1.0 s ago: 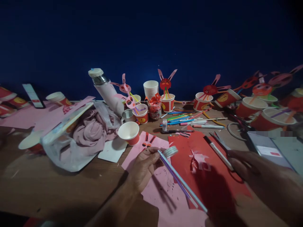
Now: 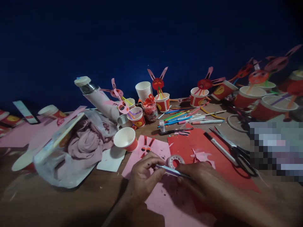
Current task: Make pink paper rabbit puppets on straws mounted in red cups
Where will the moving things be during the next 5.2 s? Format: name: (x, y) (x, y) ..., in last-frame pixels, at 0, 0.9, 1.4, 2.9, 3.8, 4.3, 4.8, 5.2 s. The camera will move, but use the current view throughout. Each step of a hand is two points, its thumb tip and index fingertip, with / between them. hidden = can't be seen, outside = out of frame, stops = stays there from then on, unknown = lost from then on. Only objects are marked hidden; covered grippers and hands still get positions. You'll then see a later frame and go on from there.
bundle of blue, purple and pink straws: (174, 172) (176, 171) (179, 147) (189, 152) (183, 155) (177, 152) (175, 153) (173, 154)
left hand: (165, 169)/(167, 166) (166, 170)/(169, 169) (163, 160)/(164, 160) (181, 178)/(178, 185) (181, 178)/(177, 186) (178, 173)/(176, 182) (177, 173)/(175, 185) (177, 174)/(177, 186)
right hand: (182, 178)/(181, 186) (182, 173)/(182, 184) (189, 152)/(185, 151) (181, 165)/(179, 169) (178, 168)/(178, 175) (179, 165)/(180, 173) (176, 167)/(177, 173) (177, 169)/(176, 176)

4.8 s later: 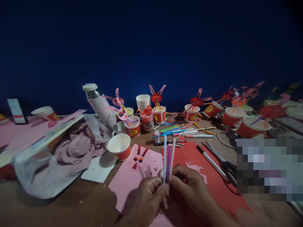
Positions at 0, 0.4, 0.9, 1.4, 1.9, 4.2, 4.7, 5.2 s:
black-handled scissors: (224, 162) (224, 162) (224, 162) (224, 162) (224, 162) hidden (155, 169) (154, 170)
bundle of blue, purple and pink straws: (168, 160) (167, 161) (184, 155) (182, 143) (182, 143) (179, 145) stops
red paper cup with yellow logo: (120, 146) (120, 146) (120, 146) (120, 146) (121, 146) (136, 178) hidden hidden
left hand: (169, 183)/(165, 198) (169, 185)/(168, 199) (174, 189)/(176, 182) (116, 156)/(104, 140) (124, 152)/(111, 137) (137, 173)/(136, 154) unknown
right hand: (168, 176)/(169, 184) (169, 178)/(168, 186) (177, 169)/(173, 173) (187, 150)/(185, 147) (187, 151)/(188, 144) unknown

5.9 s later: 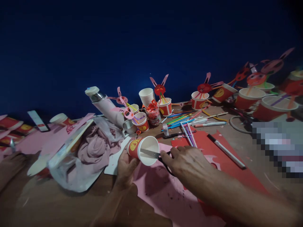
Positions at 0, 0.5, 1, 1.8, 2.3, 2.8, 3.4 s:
right hand: (175, 161)/(166, 158) (168, 159)/(163, 158) (158, 162)/(155, 163) (165, 159)/(156, 155) (156, 163)/(157, 165) (162, 162)/(158, 165) (156, 165)/(154, 166)

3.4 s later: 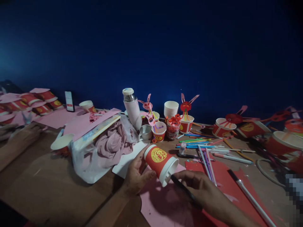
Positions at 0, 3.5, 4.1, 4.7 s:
black-handled scissors: (175, 180) (187, 199) (179, 194) (181, 190)
red paper cup with yellow logo: (161, 164) (170, 176) (165, 174) (141, 151)
left hand: (154, 171)/(150, 146) (151, 171)/(160, 153) (149, 162)/(155, 152) (138, 152)/(146, 142)
right hand: (176, 186)/(171, 186) (181, 201)/(175, 196) (189, 207)/(179, 211) (197, 215)/(187, 206)

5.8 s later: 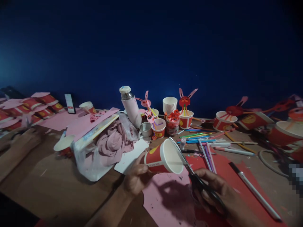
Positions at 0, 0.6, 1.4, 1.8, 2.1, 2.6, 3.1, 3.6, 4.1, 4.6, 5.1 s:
black-handled scissors: (192, 173) (196, 177) (196, 181) (195, 183) (189, 182) (184, 178) (184, 180) (182, 177) (183, 179) (182, 177) (185, 177)
red paper cup with yellow logo: (164, 158) (171, 174) (167, 164) (168, 166) (165, 165) (164, 164) (164, 163) stops
left hand: (149, 167)/(154, 144) (166, 197)/(169, 160) (166, 179)/(163, 152) (165, 182)/(163, 153) (164, 178)/(162, 153) (165, 176)/(162, 153) (165, 173)/(162, 151) (165, 172)/(161, 149) stops
right hand: (197, 188)/(192, 185) (201, 190)/(194, 184) (201, 191)/(200, 193) (204, 193)/(199, 194) (199, 195)/(192, 195) (201, 192)/(190, 186) (189, 188)/(184, 188) (194, 191)/(185, 186) (189, 189)/(183, 186) (195, 192)/(185, 187) (189, 187)/(185, 185)

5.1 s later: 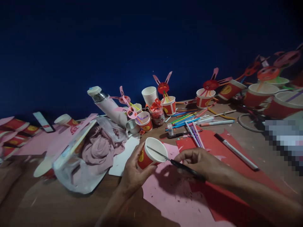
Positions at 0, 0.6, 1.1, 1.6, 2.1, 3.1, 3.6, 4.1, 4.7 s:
black-handled scissors: (172, 161) (173, 160) (171, 162) (171, 161) (171, 160) (171, 158) (169, 159) (169, 161) (168, 157)
left hand: (154, 163)/(146, 141) (156, 164)/(148, 143) (155, 164)/(147, 142) (155, 162)/(147, 141) (156, 162)/(148, 141) (156, 158)/(146, 138) (154, 157)/(141, 139) (154, 159)/(141, 143) (153, 160)/(141, 142)
right hand: (177, 169)/(174, 168) (188, 167)/(181, 168) (177, 170)/(174, 164) (179, 168)/(172, 165) (183, 168)/(174, 164) (183, 166)/(171, 159) (182, 169)/(169, 158) (180, 172)/(169, 162) (185, 164)/(172, 162)

